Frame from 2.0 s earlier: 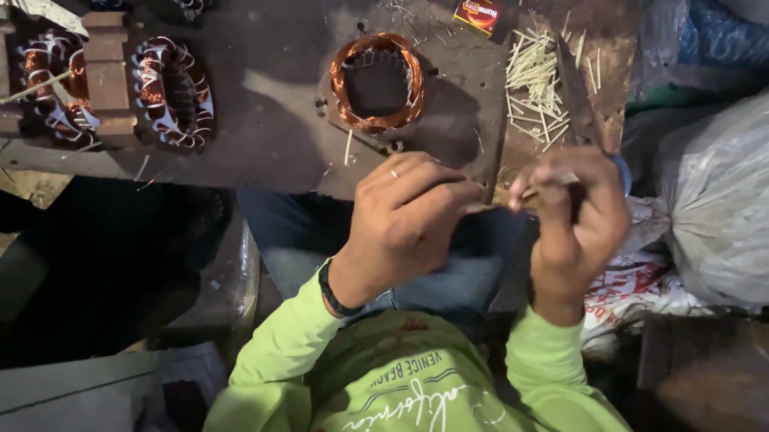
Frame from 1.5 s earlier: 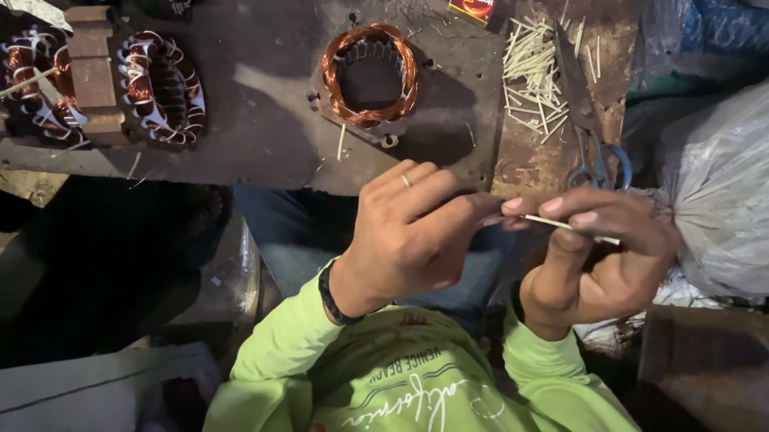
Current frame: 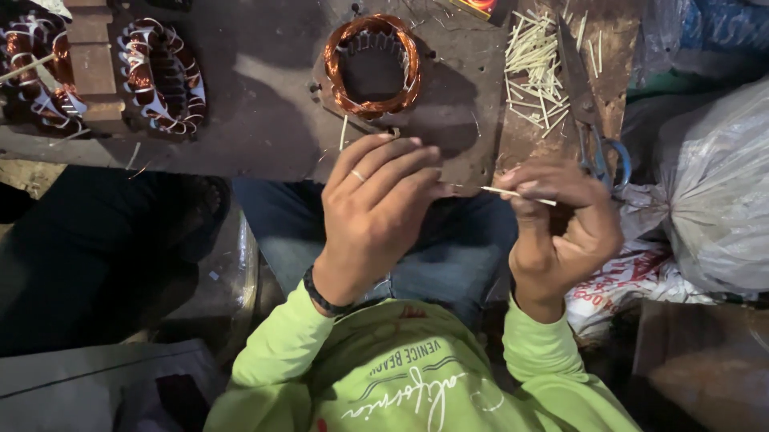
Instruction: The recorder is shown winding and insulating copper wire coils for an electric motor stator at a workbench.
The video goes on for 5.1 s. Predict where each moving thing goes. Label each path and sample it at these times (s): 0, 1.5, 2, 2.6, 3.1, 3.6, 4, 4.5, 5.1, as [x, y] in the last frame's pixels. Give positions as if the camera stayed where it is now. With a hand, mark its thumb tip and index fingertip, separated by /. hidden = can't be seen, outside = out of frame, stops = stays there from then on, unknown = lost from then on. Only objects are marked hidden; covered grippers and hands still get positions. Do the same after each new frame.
thin cream insulating sleeve: [519, 196] [399, 143] [392, 147] [392, 147] [392, 147] hidden hidden hidden hidden
left hand: [445, 191]/[440, 165] [408, 212]/[407, 201] [436, 185]/[435, 149] [352, 244]/[367, 226] [392, 202]/[402, 151] [444, 190]/[492, 149] [410, 158]/[432, 136] [429, 161]/[455, 130] [426, 153]/[434, 138]
right hand: [519, 183]/[530, 191] [402, 137]/[433, 106] [456, 155]/[458, 144] [417, 212]/[444, 153] [430, 191]/[425, 188] [493, 158]/[486, 156] [498, 148]/[495, 150] [430, 170]/[471, 133] [451, 157]/[455, 150]

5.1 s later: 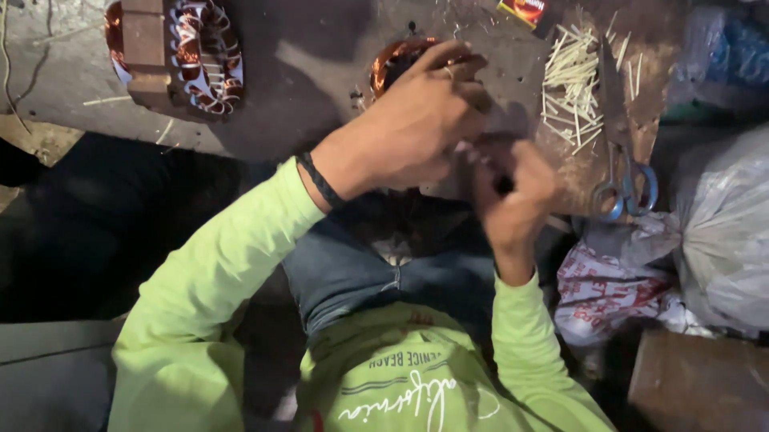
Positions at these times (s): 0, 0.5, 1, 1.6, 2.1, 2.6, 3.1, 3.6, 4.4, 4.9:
left hand: [456, 156]/[466, 141] [454, 152]/[477, 134] [455, 163]/[477, 137] [444, 162]/[471, 140] [459, 163]/[475, 142] [450, 159]/[470, 138] [444, 161]/[472, 136] [449, 154]/[472, 134] [450, 167]/[462, 148] [390, 201]/[397, 180]
right hand: [480, 162]/[484, 155] [472, 163]/[482, 156] [483, 165]/[488, 159] [483, 168]/[494, 160] [488, 171]/[491, 160] [546, 175]/[545, 172] [494, 159]/[506, 152] [478, 159]/[501, 160] [618, 158]/[626, 144] [458, 145]/[457, 137]

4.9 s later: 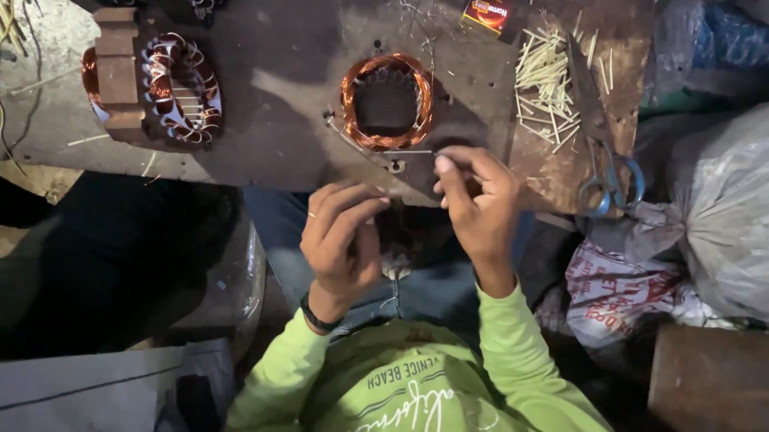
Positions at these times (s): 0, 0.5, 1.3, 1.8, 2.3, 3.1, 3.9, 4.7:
stator with bare copper coil ring: [386, 103] [386, 103] [404, 113] [389, 112] [392, 122] stops
thin cream insulating sleeve: [408, 151] [409, 156] hidden hidden [407, 164] stops
left hand: [376, 224]/[380, 203] [396, 227]/[360, 177] [386, 181]/[397, 158] [426, 176]/[420, 147] [371, 175]/[377, 151] [351, 199]/[336, 153] [392, 237]/[412, 211] [459, 233]/[476, 216]
right hand: [442, 162]/[441, 154] [468, 111]/[467, 87] [424, 194]/[430, 171] [464, 169]/[472, 152] [436, 159]/[436, 157] [452, 172]/[461, 137] [420, 77]/[408, 75] [527, 123]/[531, 117]

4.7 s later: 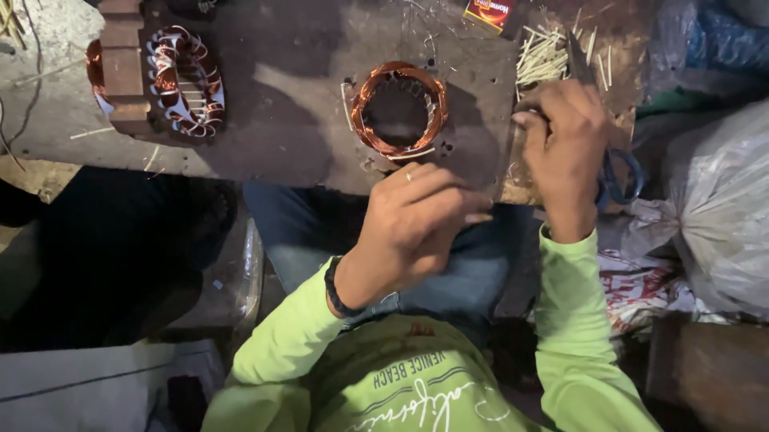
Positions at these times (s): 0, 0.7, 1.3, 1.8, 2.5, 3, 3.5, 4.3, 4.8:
thin cream insulating sleeve: hidden [565, 201] [544, 197] [532, 193] [471, 185] [404, 179] [407, 174] hidden hidden
left hand: [465, 221]/[484, 203] [479, 199]/[498, 183] [476, 204]/[500, 185] [492, 202]/[488, 141] [441, 188]/[432, 170] [443, 271]/[448, 252] [362, 207]/[352, 203] [456, 211]/[487, 169] [446, 182]/[487, 144]
right hand: [529, 114]/[533, 108] [560, 182]/[572, 188] [541, 180]/[555, 184] [529, 178]/[533, 183] [474, 177]/[469, 174] [416, 185]/[412, 165] [555, 161]/[571, 157] [501, 168]/[493, 165] [501, 174]/[491, 173]

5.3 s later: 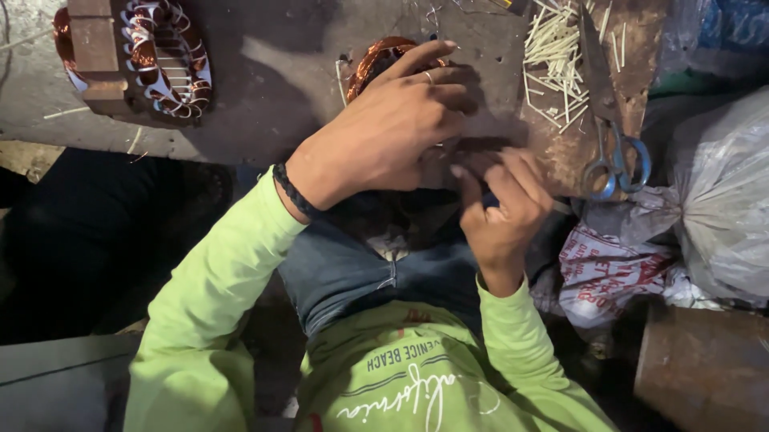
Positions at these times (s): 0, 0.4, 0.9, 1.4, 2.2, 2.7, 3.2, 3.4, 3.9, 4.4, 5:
left hand: [439, 170]/[457, 133] [437, 167]/[459, 138] [436, 166]/[446, 147] [437, 167]/[451, 149] [433, 169]/[458, 150] [433, 171]/[460, 148] [439, 171]/[461, 151] [434, 160]/[454, 148] [437, 168]/[446, 149] [422, 167]/[439, 148] [421, 175]/[437, 156]
right hand: [457, 168]/[474, 157] [452, 166]/[467, 152] [452, 177]/[452, 162] [473, 160]/[481, 160] [449, 180]/[457, 170] [482, 168]/[485, 161] [479, 160]/[491, 153] [557, 160]/[557, 156] [478, 163]/[488, 152] [460, 169]/[467, 162] [470, 165]/[471, 153]

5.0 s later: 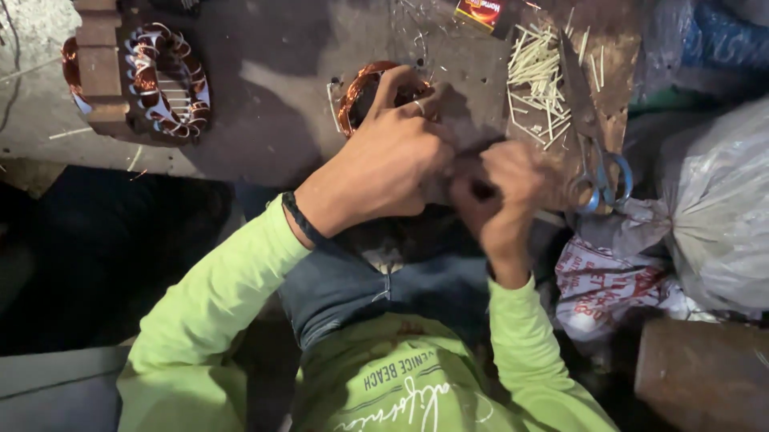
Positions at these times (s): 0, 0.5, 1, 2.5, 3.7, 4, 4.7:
thin cream insulating sleeve: hidden hidden [411, 163] hidden [394, 159] [400, 164] [407, 154]
left hand: [413, 190]/[427, 171] [428, 174]/[442, 161] [318, 182]/[307, 157] [372, 164]/[392, 153] [414, 165]/[321, 111] [384, 172]/[379, 147] [379, 160]/[384, 149]
right hand: [460, 179]/[460, 168] [492, 160]/[502, 145] [442, 164]/[446, 162] [402, 193]/[411, 159] [417, 158]/[418, 152] [416, 161]/[417, 157] [424, 147]/[434, 145]

